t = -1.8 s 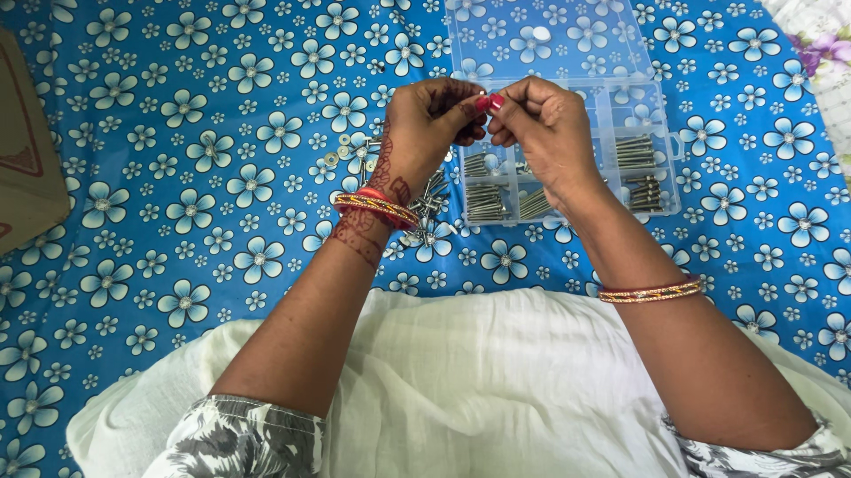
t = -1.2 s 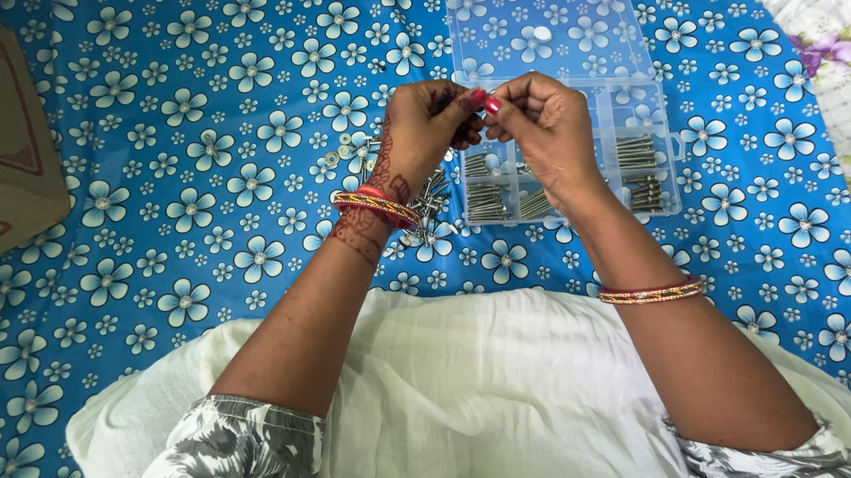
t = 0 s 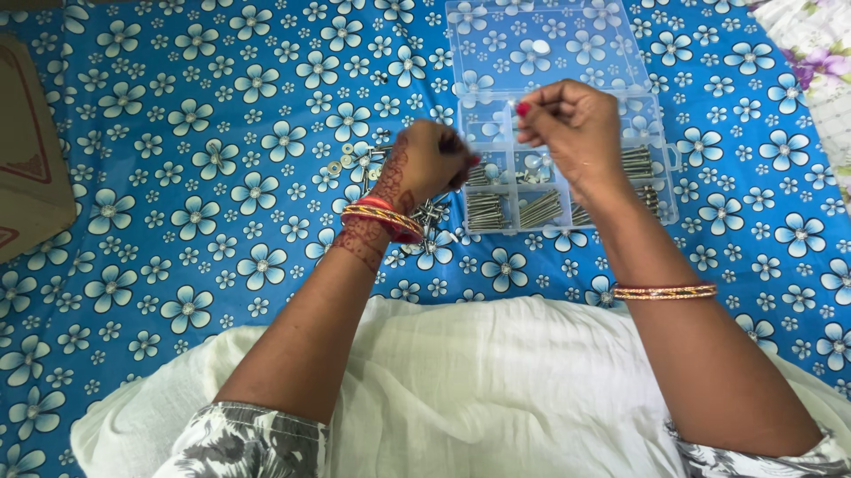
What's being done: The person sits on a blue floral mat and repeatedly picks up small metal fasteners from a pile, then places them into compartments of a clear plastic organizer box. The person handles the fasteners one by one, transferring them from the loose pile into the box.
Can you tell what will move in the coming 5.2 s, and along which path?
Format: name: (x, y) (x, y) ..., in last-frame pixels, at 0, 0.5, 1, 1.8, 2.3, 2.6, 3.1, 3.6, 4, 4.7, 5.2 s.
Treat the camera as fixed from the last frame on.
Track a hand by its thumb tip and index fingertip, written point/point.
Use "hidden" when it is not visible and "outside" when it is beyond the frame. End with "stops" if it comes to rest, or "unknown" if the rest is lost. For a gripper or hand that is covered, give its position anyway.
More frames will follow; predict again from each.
small silver fastener: (516, 106) (524, 168) (520, 168) hidden hidden hidden hidden hidden hidden hidden hidden
small silver fastener: hidden hidden hidden (469, 127) (488, 127) (486, 124) (496, 115) stops
left hand: (476, 158)/(461, 170) (456, 224)/(435, 195) (464, 237)/(443, 209) (470, 131)/(457, 120) (487, 132)/(482, 117) (476, 129)/(487, 98) (492, 124)/(494, 112) (495, 128)/(494, 118) (493, 127)/(498, 110) (491, 118)/(496, 120) (491, 110)/(493, 127)
right hand: (522, 109)/(521, 108) (531, 169)/(534, 164) (526, 169)/(527, 165) (483, 135)/(478, 123) (495, 129)/(491, 128) (498, 125)/(491, 118) (504, 121)/(501, 112) (511, 115)/(506, 116) (512, 115)/(505, 125) (512, 113)/(505, 108) (509, 119)/(505, 117)

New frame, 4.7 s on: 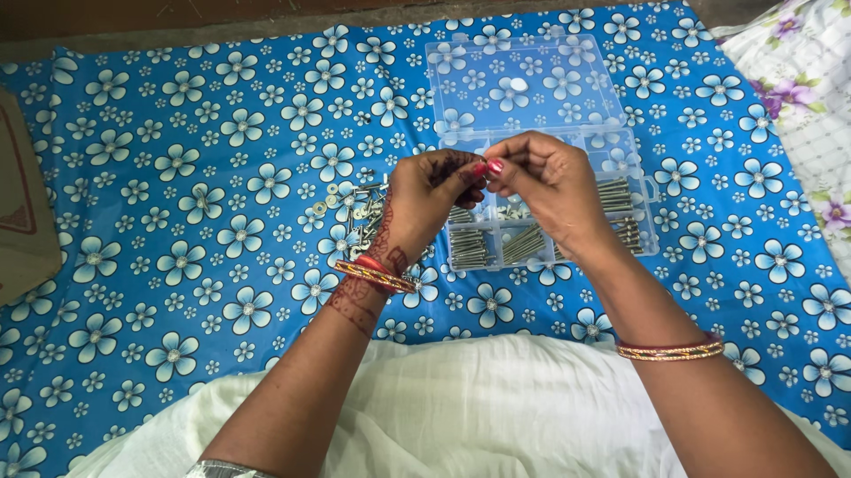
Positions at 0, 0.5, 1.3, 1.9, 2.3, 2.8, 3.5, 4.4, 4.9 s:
small silver fastener: (485, 165) (482, 165) (542, 201) hidden hidden hidden hidden hidden hidden
pile of metal screws and washers: (372, 226) (372, 226) (372, 226) (372, 226) (388, 240) (381, 233) stops
left hand: (477, 168)/(482, 168) (477, 161)/(480, 175) (362, 190)/(359, 180) (355, 185)/(343, 166) (409, 233)/(385, 170) (414, 267)/(363, 203) (398, 214)/(397, 202) (362, 196)/(362, 183) (410, 190)/(424, 183)
right hand: (497, 165)/(491, 159) (495, 169)/(491, 166) (541, 202)/(544, 198) (461, 222)/(451, 203) (420, 201)/(395, 167) (433, 209)/(392, 181) (399, 163)/(363, 127) (412, 211)/(399, 205) (418, 186)/(411, 176)

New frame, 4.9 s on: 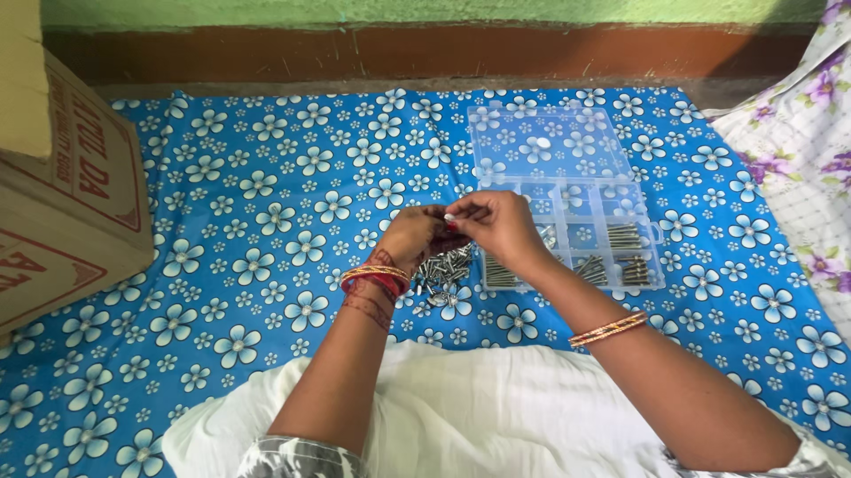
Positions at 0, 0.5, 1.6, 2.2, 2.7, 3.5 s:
small silver fastener: hidden hidden hidden (468, 221) (491, 226) (500, 220)
left hand: (446, 225)/(459, 219) (444, 226)/(461, 207) (411, 240)/(410, 240) (459, 224)/(463, 225) (487, 224)/(488, 220) (499, 232)/(498, 225)
right hand: (456, 221)/(450, 212) (476, 218)/(465, 202) (500, 235)/(493, 217) (498, 234)/(493, 213) (502, 231)/(499, 221) (511, 217)/(506, 229)

